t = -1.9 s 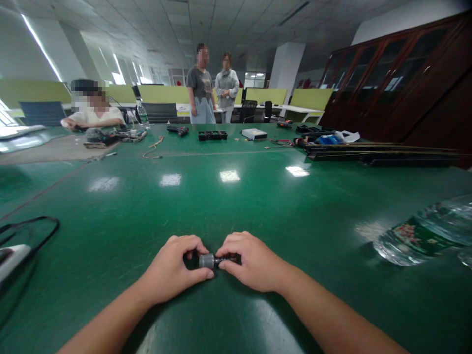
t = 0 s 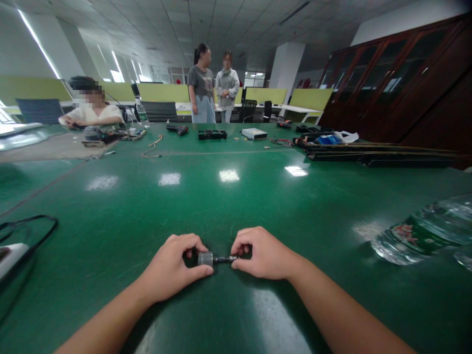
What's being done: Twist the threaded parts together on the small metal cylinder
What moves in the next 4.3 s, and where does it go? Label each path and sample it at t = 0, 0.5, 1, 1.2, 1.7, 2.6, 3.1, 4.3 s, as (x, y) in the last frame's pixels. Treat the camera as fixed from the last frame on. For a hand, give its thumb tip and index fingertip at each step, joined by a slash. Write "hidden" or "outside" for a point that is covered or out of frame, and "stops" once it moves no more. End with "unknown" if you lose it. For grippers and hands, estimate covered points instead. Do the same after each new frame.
black coil spring: (236, 258) (243, 253) (221, 259) (222, 259) (222, 259) (223, 259) (224, 259) (238, 254)
right hand: (236, 264)/(234, 260) (242, 259)/(241, 257) (232, 266)/(220, 254) (230, 266)/(219, 254) (227, 267)/(219, 260) (220, 268)/(217, 262) (222, 268)/(219, 263) (235, 262)/(234, 258)

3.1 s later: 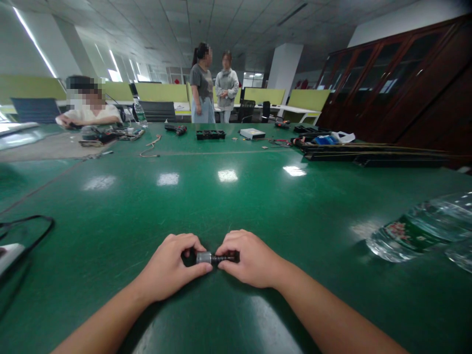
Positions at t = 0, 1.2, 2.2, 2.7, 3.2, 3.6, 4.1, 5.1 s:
black coil spring: (222, 259) (236, 254) (220, 259) (220, 260) (224, 260) (236, 257) (242, 257) (219, 258)
right hand: (220, 267)/(217, 262) (233, 261)/(232, 258) (223, 266)/(216, 258) (219, 267)/(214, 261) (221, 270)/(219, 263) (235, 264)/(235, 260) (240, 263)/(239, 260) (230, 266)/(219, 255)

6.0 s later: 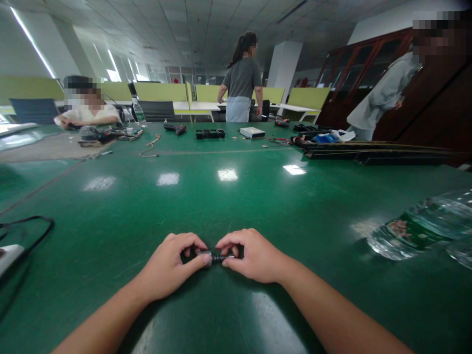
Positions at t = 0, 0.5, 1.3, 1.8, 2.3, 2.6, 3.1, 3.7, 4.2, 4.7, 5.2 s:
black coil spring: (219, 259) (219, 260) (220, 257) (220, 258) (220, 258) (221, 259) (225, 259) (246, 246) (233, 257) (219, 259) (218, 258)
left hand: (211, 259)/(208, 256) (210, 271)/(206, 259) (211, 272)/(203, 261) (211, 269)/(205, 260) (210, 270)/(204, 261) (211, 269)/(205, 261) (211, 270)/(205, 260) (211, 269)/(206, 259) (211, 270)/(206, 260) stops
right hand: (226, 264)/(216, 254) (224, 264)/(216, 260) (217, 265)/(212, 260) (215, 266)/(212, 261) (218, 265)/(214, 261) (221, 266)/(216, 262) (226, 268)/(224, 262) (242, 254)/(242, 251) (231, 264)/(231, 260) (227, 264)/(215, 253) (224, 264)/(216, 257)

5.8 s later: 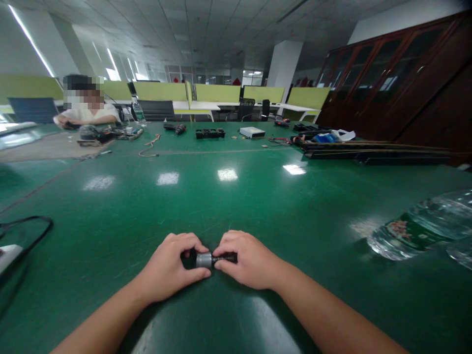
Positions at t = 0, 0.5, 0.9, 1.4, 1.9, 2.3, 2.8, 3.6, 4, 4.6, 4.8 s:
black coil spring: (221, 259) (221, 258) (222, 259) (222, 259) (230, 257) (242, 250) (219, 257) (220, 257) stops
right hand: (216, 266)/(211, 260) (218, 265)/(214, 260) (220, 268)/(216, 262) (223, 270)/(222, 262) (229, 264)/(230, 259) (240, 254)/(240, 252) (227, 265)/(215, 255) (217, 265)/(213, 260) (219, 265)/(216, 260) (223, 264)/(220, 261) (224, 265)/(222, 261)

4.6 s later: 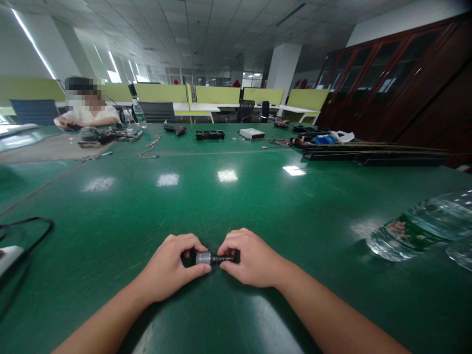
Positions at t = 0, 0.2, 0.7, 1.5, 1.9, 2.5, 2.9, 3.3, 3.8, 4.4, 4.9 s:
black coil spring: (222, 259) (224, 259) (234, 256) (218, 258) (218, 258) (219, 259) (220, 258) (220, 259) (223, 258) (246, 246) (242, 251)
right hand: (223, 265)/(219, 261) (224, 266)/(221, 261) (233, 263)/(233, 259) (230, 267)/(218, 254) (228, 264)/(216, 254) (219, 265)/(213, 260) (217, 268)/(213, 261) (219, 267)/(215, 262) (224, 267)/(222, 262) (243, 251)/(243, 250) (241, 256)/(239, 254)

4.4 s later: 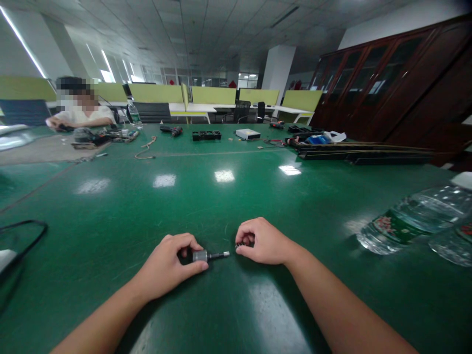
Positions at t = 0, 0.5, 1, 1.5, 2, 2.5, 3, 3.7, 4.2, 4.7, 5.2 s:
small metal cylinder with shaft: (201, 257) (201, 257) (202, 258) (202, 256) (201, 256) (201, 257) (197, 274) (189, 281) (190, 280) (189, 273) (189, 281)
black coil spring: (242, 244) (238, 249) (216, 258) (215, 255) (215, 254) (215, 257) (211, 272) (204, 281) (207, 277) (207, 273) (206, 278)
left hand: (208, 265)/(201, 259) (208, 265)/(199, 259) (206, 268)/(200, 259) (207, 268)/(201, 257) (205, 267)/(199, 257) (207, 267)/(200, 258) (201, 285)/(196, 274) (191, 295)/(189, 282) (193, 292)/(194, 276) (194, 281)/(195, 272) (192, 293)/(195, 279)
right hand: (240, 249)/(239, 248) (237, 254)/(235, 253) (225, 264)/(209, 247) (228, 251)/(219, 247) (228, 248)/(219, 246) (225, 246)/(220, 245) (222, 244)/(221, 244) (217, 284)/(204, 274) (203, 285)/(200, 279) (207, 282)/(204, 275) (201, 290)/(197, 281)

